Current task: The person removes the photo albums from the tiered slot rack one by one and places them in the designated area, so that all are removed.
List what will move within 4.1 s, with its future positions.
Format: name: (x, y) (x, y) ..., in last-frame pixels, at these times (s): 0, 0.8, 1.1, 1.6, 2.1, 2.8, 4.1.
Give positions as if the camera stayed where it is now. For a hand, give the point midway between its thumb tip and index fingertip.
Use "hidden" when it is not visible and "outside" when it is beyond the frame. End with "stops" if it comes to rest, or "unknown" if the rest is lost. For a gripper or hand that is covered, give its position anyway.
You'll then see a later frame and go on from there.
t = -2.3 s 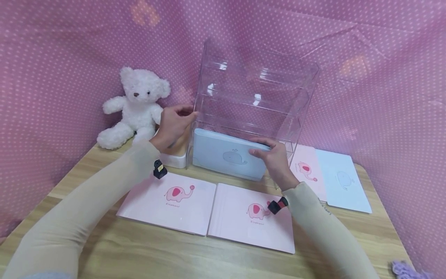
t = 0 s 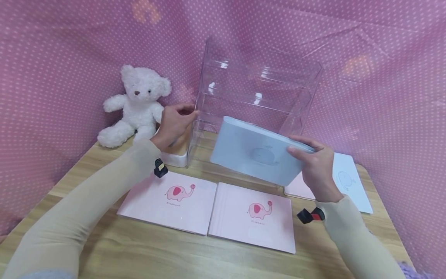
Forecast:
light blue whale photo album: (259, 153) (306, 173) (325, 182) (344, 210) (347, 225) (337, 232) (334, 233)
right hand: (285, 142) (335, 162) (358, 172) (371, 193) (370, 202) (343, 208) (343, 204)

